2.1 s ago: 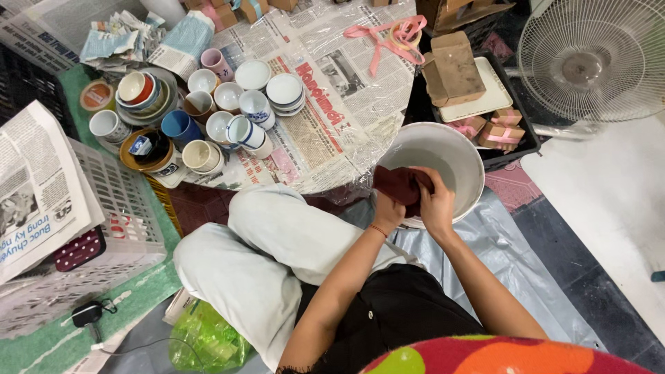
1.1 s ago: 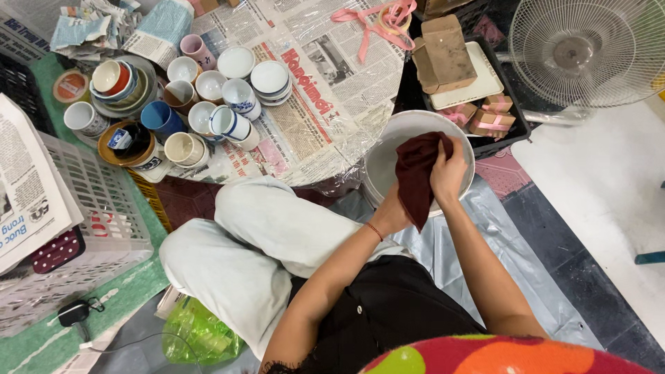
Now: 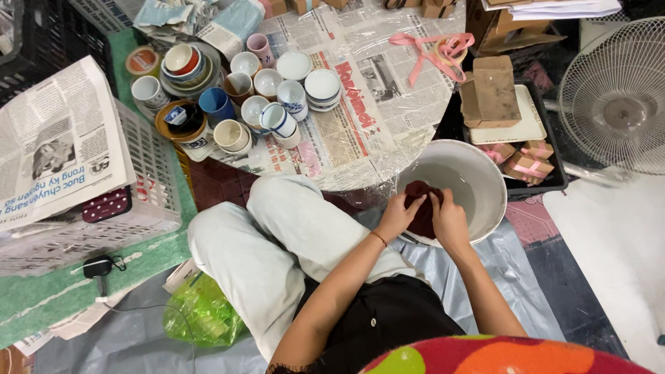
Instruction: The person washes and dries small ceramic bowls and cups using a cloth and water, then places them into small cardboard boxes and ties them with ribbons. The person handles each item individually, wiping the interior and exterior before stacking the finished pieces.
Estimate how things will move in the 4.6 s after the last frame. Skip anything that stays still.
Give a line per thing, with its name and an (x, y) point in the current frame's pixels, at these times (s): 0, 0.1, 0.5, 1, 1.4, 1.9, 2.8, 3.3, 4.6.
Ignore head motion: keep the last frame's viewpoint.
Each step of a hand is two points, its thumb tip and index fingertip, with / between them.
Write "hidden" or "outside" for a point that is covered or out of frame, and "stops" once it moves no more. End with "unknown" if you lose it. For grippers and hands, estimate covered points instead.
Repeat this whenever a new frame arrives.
dark maroon cloth: (421, 208) (420, 210) (424, 208) (417, 206) (425, 208) (408, 197) (401, 197) (394, 192) (422, 200)
left hand: (424, 198)/(421, 194) (422, 194)/(411, 201) (405, 184)/(410, 181) (394, 185)/(415, 179) (391, 180)/(416, 181) (378, 178)/(413, 175) (384, 178)/(408, 180) (379, 182)/(386, 175) (379, 181)/(394, 174)
right hand: (432, 196)/(440, 197) (428, 201)/(439, 199) (436, 194)/(442, 189) (422, 198)/(431, 192) (445, 187)/(453, 187) (398, 231)/(396, 218) (397, 217)/(392, 199) (392, 189)/(400, 180) (426, 190)/(417, 185)

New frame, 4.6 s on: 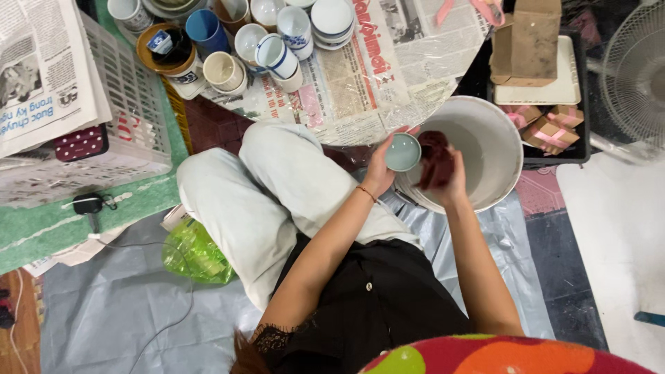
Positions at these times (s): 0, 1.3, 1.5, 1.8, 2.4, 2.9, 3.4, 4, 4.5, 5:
dark maroon cloth: (435, 161) (409, 179) (400, 167) (374, 163) (324, 137) (360, 133) (367, 136) (378, 135) stops
small grey-green ceramic bowl: (402, 152) (394, 159) (387, 161) (349, 156) (263, 95) (320, 117) (347, 132) (337, 100) (331, 20) (329, 17)
left hand: (390, 135)/(408, 129) (389, 146)/(410, 146) (376, 149)/(394, 143) (329, 133)/(353, 123) (237, 87)/(243, 62) (293, 94)/(312, 87) (336, 105)/(344, 99) (316, 79)/(338, 76) (300, 70)/(323, 64) (313, 73)/(335, 69)
right hand: (441, 150)/(432, 143) (404, 144)/(409, 143) (401, 142)/(410, 137) (358, 148)/(362, 129) (276, 85)/(271, 85) (328, 106)/(330, 93) (345, 129)/(330, 93) (333, 94)/(331, 67) (333, 29)/(328, 19) (333, 35)/(323, 21)

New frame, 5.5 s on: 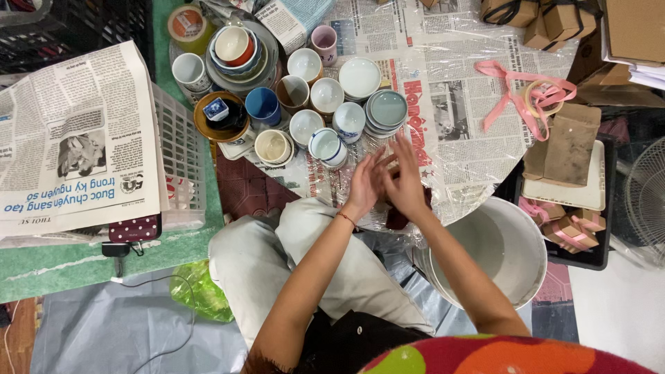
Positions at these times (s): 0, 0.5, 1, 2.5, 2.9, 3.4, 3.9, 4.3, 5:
plain small cardboard box: hidden hidden outside outside (415, 119) (441, 221) (442, 243) (428, 239) (430, 229)
left hand: (366, 157)/(385, 149) (398, 183)/(388, 159) (399, 175)/(407, 156) outside (389, 137)/(376, 102) (416, 215)/(399, 177) (407, 209)/(402, 177) (405, 210)/(383, 165) (417, 216)/(386, 178)
right hand: (383, 170)/(390, 141) (379, 190)/(385, 165) (404, 169)/(410, 148) outside (443, 143)/(428, 121) (427, 214)/(464, 162) (429, 248)/(435, 178) (417, 228)/(436, 194) (438, 216)/(453, 191)

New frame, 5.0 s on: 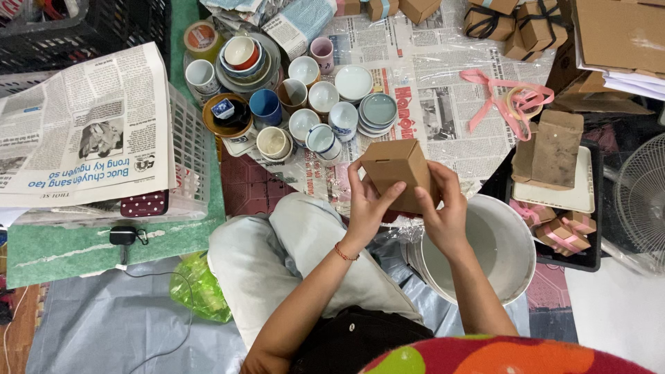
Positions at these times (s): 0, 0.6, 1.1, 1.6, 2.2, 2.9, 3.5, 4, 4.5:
plain small cardboard box: (398, 175) (410, 174) (402, 183) (399, 183) (400, 187) (408, 177) (414, 184) (415, 185) (419, 185)
left hand: (399, 188)/(372, 158) (386, 183)/(383, 165) (386, 179)/(386, 162) (405, 183)/(398, 171) (382, 173)/(381, 165) (407, 190)/(401, 162) (402, 235)/(404, 165) (401, 230)/(404, 164) (419, 232)/(418, 167)
right hand: (417, 188)/(431, 165) (444, 167)/(429, 159) (416, 185)/(435, 158) (408, 187)/(389, 172) (420, 188)/(388, 161) (419, 180)/(428, 156) (430, 175)/(441, 146) (427, 174)/(437, 147) (425, 178)/(441, 147)

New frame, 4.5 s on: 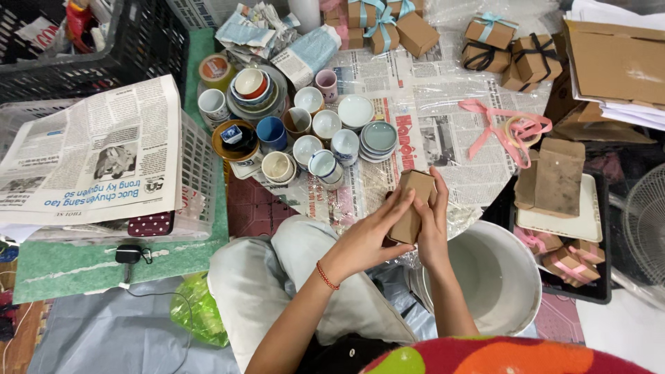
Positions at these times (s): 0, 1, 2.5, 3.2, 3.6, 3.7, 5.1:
plain small cardboard box: (410, 207) (382, 73) (365, 74) stops
small cardboard gift box: hidden outside (358, 15) (400, 171) (401, 180) (399, 179) (393, 179)
light blue ribbon: hidden outside (358, 13) (406, 175) (408, 185) (407, 185) (405, 197)
left hand: (413, 253)/(412, 189) (386, 101)/(372, 88) (350, 48)/(343, 40) (407, 193)/(395, 171) (407, 203)/(397, 179) (406, 203)/(396, 179) (398, 210)/(382, 176)
right hand: (419, 200)/(434, 170) (383, 98)/(395, 59) (357, 50)/(382, 4) (419, 188)/(426, 182) (420, 202)/(429, 188) (416, 206)/(428, 187) (426, 200)/(426, 188)

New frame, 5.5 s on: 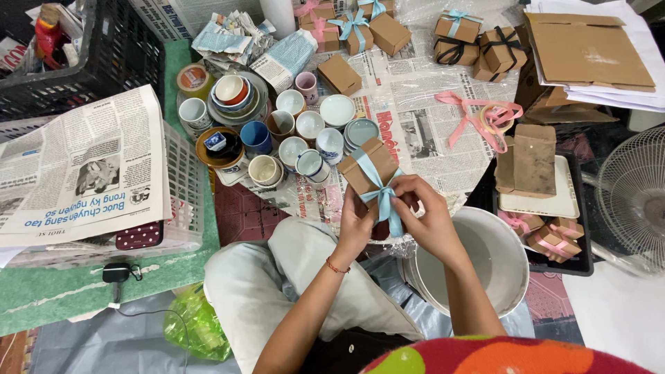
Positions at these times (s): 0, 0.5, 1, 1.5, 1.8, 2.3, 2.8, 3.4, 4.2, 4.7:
small cardboard gift box: (371, 173) (380, 175) (383, 175) (372, 181) (383, 188) (377, 185) (365, 183) (379, 188) (388, 208) (383, 209)
light blue ribbon: (383, 193) (394, 203) (384, 207) (381, 202) (388, 204) (387, 206) (375, 196) (390, 209) (382, 244) (375, 245)
left hand: (383, 203)/(367, 175) (389, 200)/(374, 178) (387, 209)/(363, 174) (367, 196)/(359, 175) (378, 206)/(365, 175) (367, 199)/(356, 177) (358, 200)/(353, 183) (384, 215)/(357, 182) (379, 218)/(378, 192) (372, 217)/(378, 192)
right hand: (392, 200)/(397, 193) (414, 196)/(414, 188) (401, 209)/(397, 195) (423, 202)/(431, 188) (411, 205)/(416, 193) (404, 213)/(413, 208) (504, 206)/(486, 205) (416, 200)/(417, 198) (425, 213)/(453, 202) (441, 208)/(473, 175)

